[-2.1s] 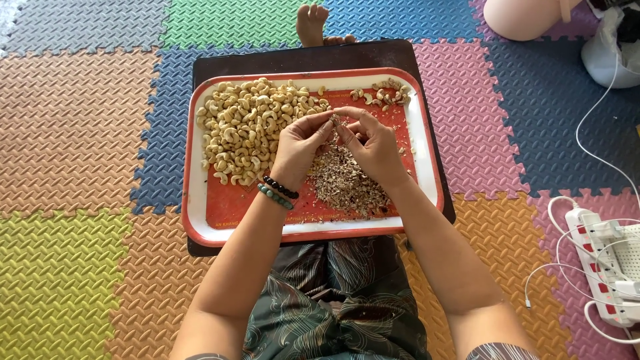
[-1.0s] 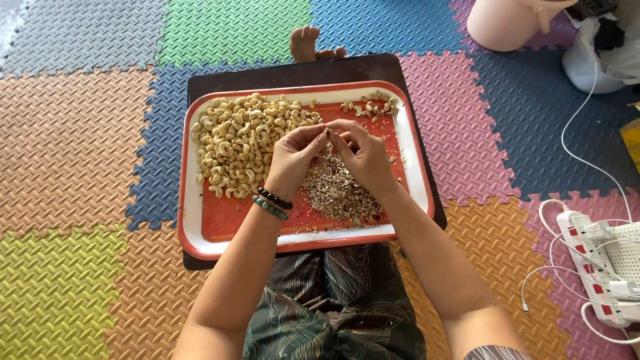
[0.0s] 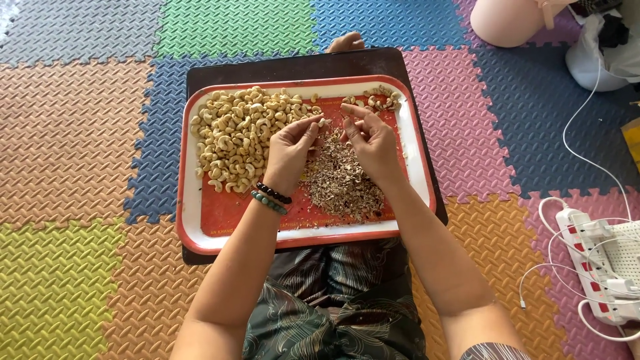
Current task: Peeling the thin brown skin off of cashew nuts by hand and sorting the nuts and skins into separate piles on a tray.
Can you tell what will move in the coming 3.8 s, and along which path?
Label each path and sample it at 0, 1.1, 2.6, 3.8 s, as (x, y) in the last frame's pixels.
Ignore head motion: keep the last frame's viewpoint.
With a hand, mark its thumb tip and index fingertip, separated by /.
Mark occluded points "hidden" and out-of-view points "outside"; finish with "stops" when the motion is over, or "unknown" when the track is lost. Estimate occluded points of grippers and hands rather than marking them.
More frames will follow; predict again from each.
left hand: (315, 124)/(320, 115) (326, 133)/(325, 125) (327, 132)/(327, 124) (322, 128)/(324, 126)
right hand: (345, 121)/(341, 107) (333, 133)/(339, 96) (337, 131)/(353, 90) (336, 132)/(351, 92)

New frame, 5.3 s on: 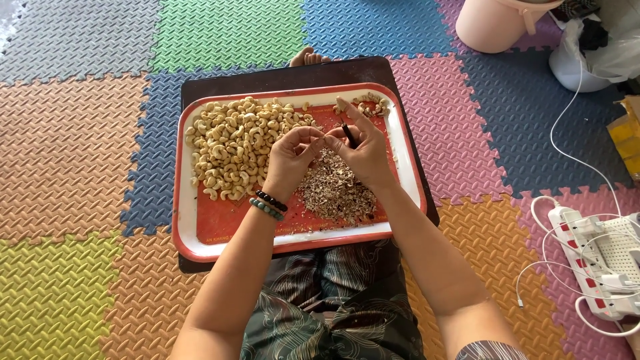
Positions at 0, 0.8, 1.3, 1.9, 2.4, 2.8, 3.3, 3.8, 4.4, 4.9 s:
small black-handled knife: (349, 135) (349, 143) stops
cashew nut with brown skin: (323, 138) (317, 126) (315, 126) (314, 128) (315, 128) (315, 129) (315, 130) (319, 134) (318, 134) (317, 129)
left hand: (321, 140)/(319, 134) (307, 129)/(308, 122) (302, 126)/(307, 120) (312, 134)/(310, 123) (312, 134)/(309, 123) (313, 135)/(311, 125) (313, 135)/(310, 125) (314, 135)/(313, 128) (315, 135)/(316, 130) (309, 133)/(312, 127)
right hand: (326, 140)/(342, 98) (326, 133)/(321, 115) (325, 137)/(321, 120) (321, 137)/(315, 125) (321, 137)/(316, 126) (321, 138)/(316, 125) (320, 139)/(316, 127) (319, 136)/(315, 122) (319, 135)/(314, 129) (324, 135)/(319, 120)

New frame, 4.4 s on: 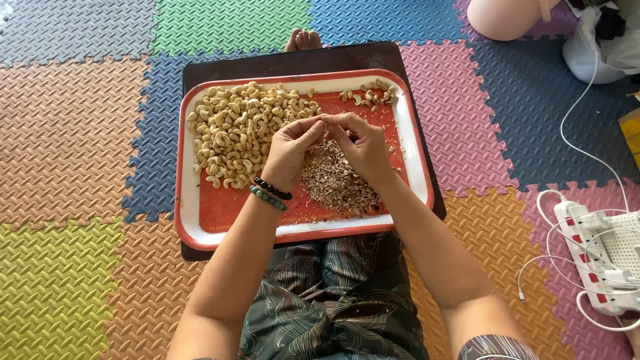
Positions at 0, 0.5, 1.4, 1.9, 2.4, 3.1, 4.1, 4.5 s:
small black-handled knife: (352, 135) (351, 134) (353, 133) (350, 137) (359, 123) (381, 103) (351, 138) (352, 138)
cashew nut with patchy skin: hidden hidden hidden hidden hidden (353, 95) (321, 120) (324, 121)
right hand: (325, 123)/(320, 116) (330, 124)/(326, 108) (333, 120)/(325, 111) (326, 124)/(319, 112) (343, 114)/(333, 104) (357, 96)/(348, 72) (329, 130)/(323, 113) (329, 130)/(323, 111)

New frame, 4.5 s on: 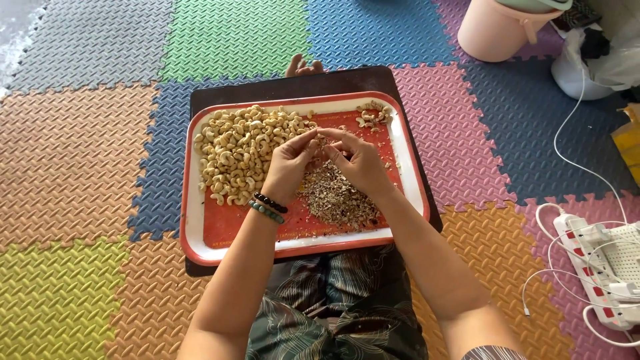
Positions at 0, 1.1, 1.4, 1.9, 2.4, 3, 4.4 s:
small black-handled knife: (347, 154) (357, 157) (354, 159) (425, 131) (354, 138) (347, 153) (358, 158)
right hand: (325, 147)/(319, 129) (325, 147)/(319, 135) (324, 145)/(318, 133) (398, 128)/(484, 50) (327, 129)/(325, 107) (322, 144)/(317, 130) (325, 146)/(318, 138)

